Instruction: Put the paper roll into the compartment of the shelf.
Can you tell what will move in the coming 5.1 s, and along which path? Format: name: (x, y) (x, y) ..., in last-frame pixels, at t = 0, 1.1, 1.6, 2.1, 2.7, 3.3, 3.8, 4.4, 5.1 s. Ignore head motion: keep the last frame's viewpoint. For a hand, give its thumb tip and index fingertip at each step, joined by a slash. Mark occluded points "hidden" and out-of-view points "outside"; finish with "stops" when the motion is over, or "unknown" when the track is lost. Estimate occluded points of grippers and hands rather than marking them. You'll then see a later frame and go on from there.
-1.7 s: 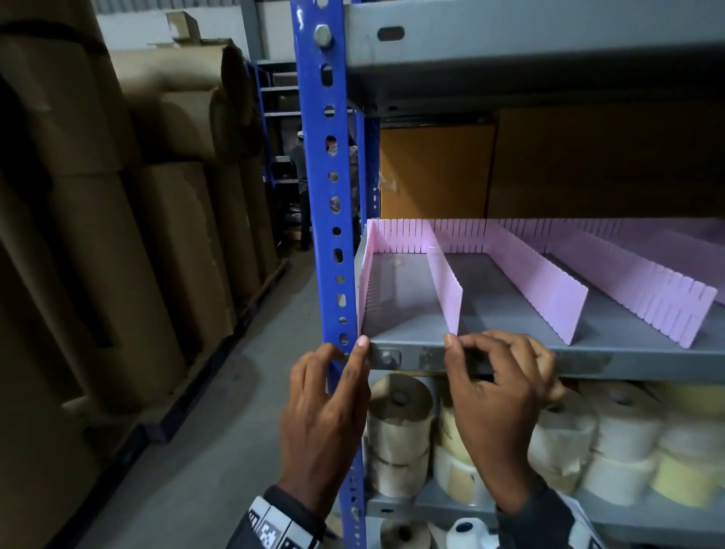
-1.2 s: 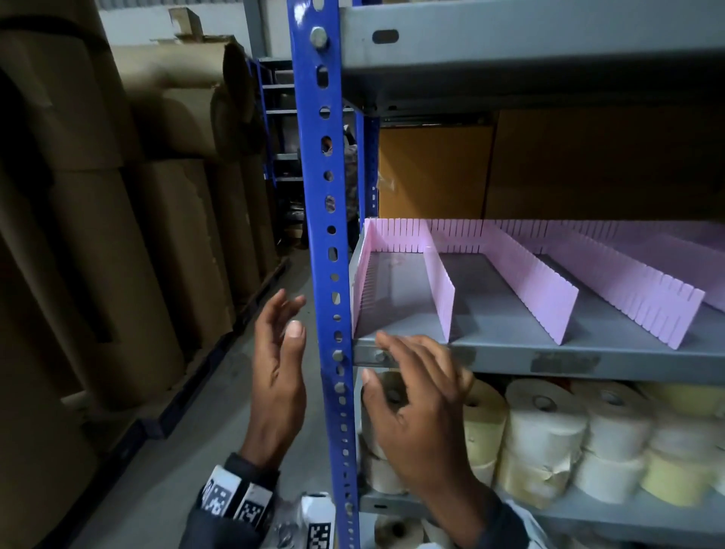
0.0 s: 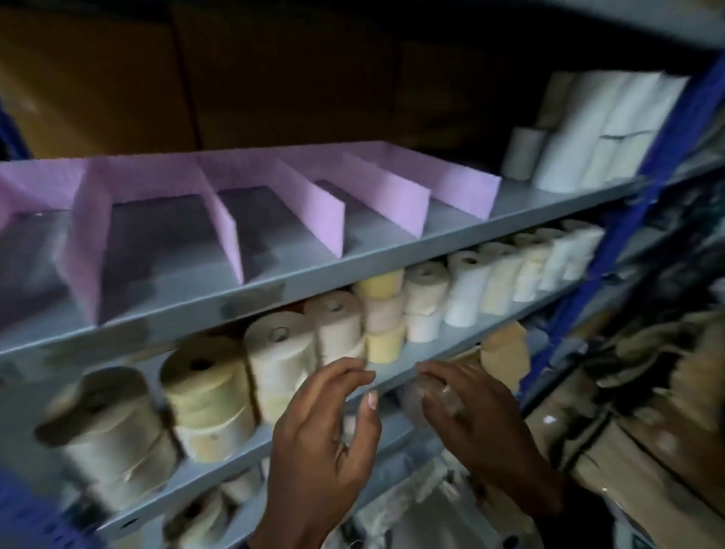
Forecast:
white paper roll: (590, 104) (590, 104) (592, 109) (661, 111) (693, 236) outside outside outside outside
left hand: (370, 395)/(375, 379) (615, 152)/(588, 139) (606, 131)/(565, 120) (663, 149)/(623, 112) (668, 283)/(620, 236) outside/(390, 484) outside (115, 507)/outside (115, 428)/(6, 362)
right hand: (426, 392)/(418, 369) (640, 109)/(637, 95) (615, 83)/(603, 74) (697, 91)/(672, 79) outside/(705, 196) outside/(514, 494) outside outside outside

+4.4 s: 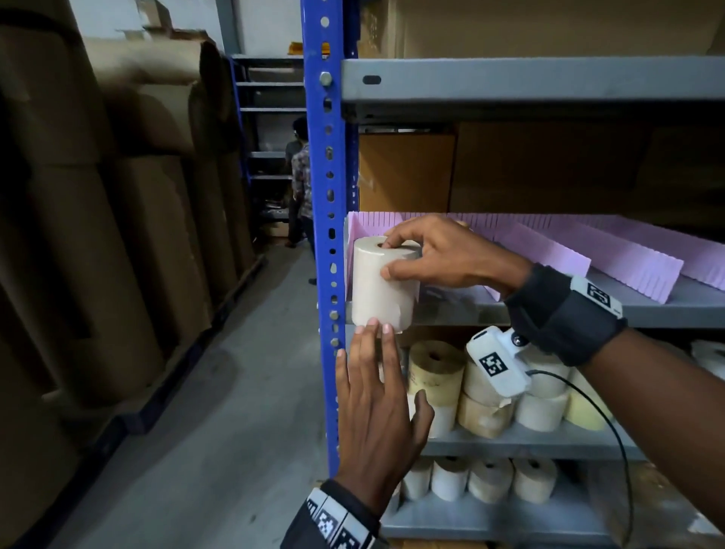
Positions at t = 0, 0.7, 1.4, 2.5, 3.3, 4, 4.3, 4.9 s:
white paper roll: (383, 284) (380, 265) (376, 233) (374, 224) stops
left hand: (419, 401)/(387, 335) (413, 363)/(383, 307) (398, 358)/(383, 307) (402, 360)/(384, 308) (500, 476)/(475, 409) outside outside outside
right hand: (383, 270)/(379, 253) (378, 249)/(375, 238) (374, 221)/(383, 212) (373, 204)/(375, 189) (598, 407)/(578, 361) outside outside outside

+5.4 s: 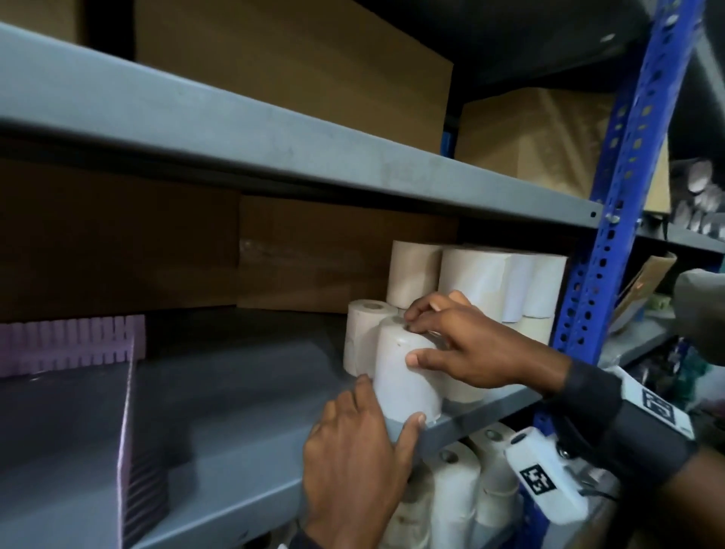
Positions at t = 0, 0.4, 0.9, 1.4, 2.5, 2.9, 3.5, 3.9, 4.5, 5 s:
white paper roll: (407, 371) (426, 389) outside hidden hidden hidden hidden outside outside outside
left hand: (428, 411)/(376, 368) (474, 454)/(398, 356) outside unknown
right hand: (405, 357)/(401, 336) (439, 381)/(422, 348) unknown

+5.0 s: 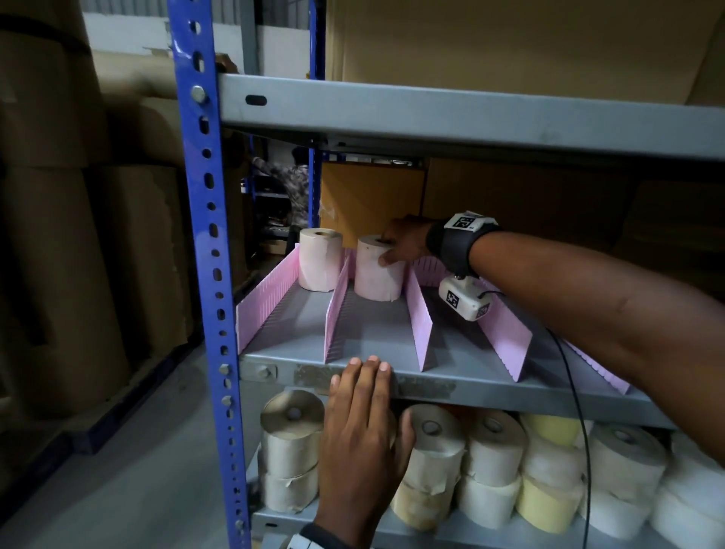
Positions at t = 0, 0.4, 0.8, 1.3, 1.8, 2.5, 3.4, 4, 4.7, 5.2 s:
white paper roll: hidden hidden outside outside outside outside outside outside outside (554, 420)
left hand: (403, 414)/(381, 371) (407, 433)/(377, 373) outside/(460, 471) outside outside outside outside outside outside outside/(574, 529)
right hand: (380, 260)/(391, 249) (392, 280)/(390, 248) (617, 501)/(586, 424) outside outside outside outside outside outside (580, 425)/(535, 359)

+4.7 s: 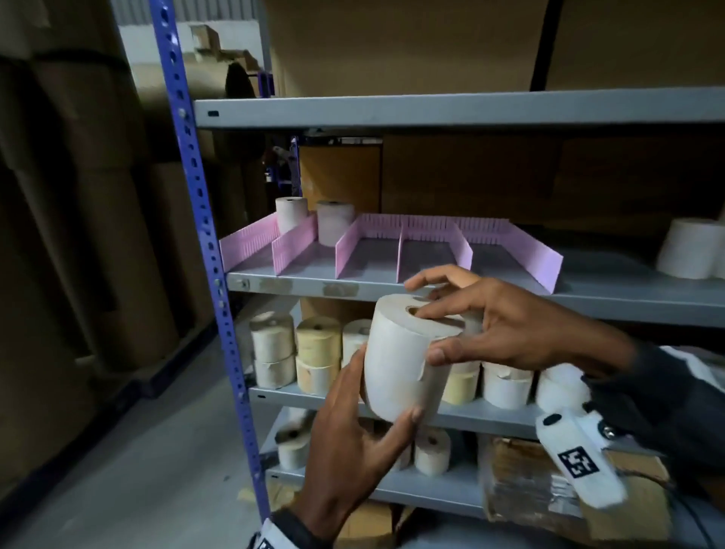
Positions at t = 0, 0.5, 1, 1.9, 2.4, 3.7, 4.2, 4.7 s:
white paper roll: (408, 358) (358, 272) (364, 257) (376, 232) (380, 227) stops
left hand: (416, 408)/(372, 341) (386, 387)/(372, 330) (390, 346)/(372, 301) (382, 323)/(372, 287) (380, 329)/(371, 290) (381, 336)/(371, 284) (493, 373)/(487, 330) (691, 310)/(671, 269)
right hand: (429, 355)/(402, 325) (351, 265)/(353, 245) (359, 245)/(360, 232) (374, 223)/(388, 222) (376, 218)/(388, 212) (393, 227)/(405, 212) (608, 349)/(619, 336) outside

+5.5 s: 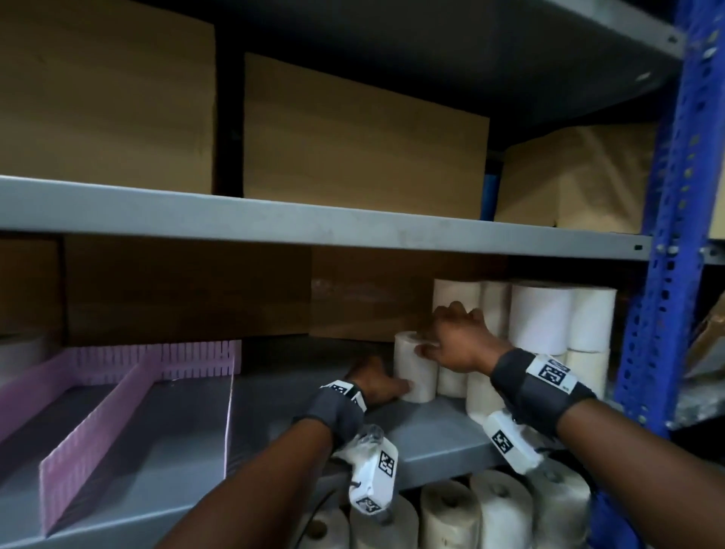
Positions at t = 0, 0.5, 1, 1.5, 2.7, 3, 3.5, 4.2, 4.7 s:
slim white paper roll: (415, 367) (418, 368) (419, 376) outside hidden outside outside (77, 377) (88, 368)
left hand: (412, 383)/(393, 376) (426, 387)/(414, 370) (434, 401)/(406, 365) outside/(296, 524) unknown
right hand: (416, 346)/(424, 333) (416, 350)/(415, 338) (431, 360)/(417, 343) outside/(316, 534) unknown

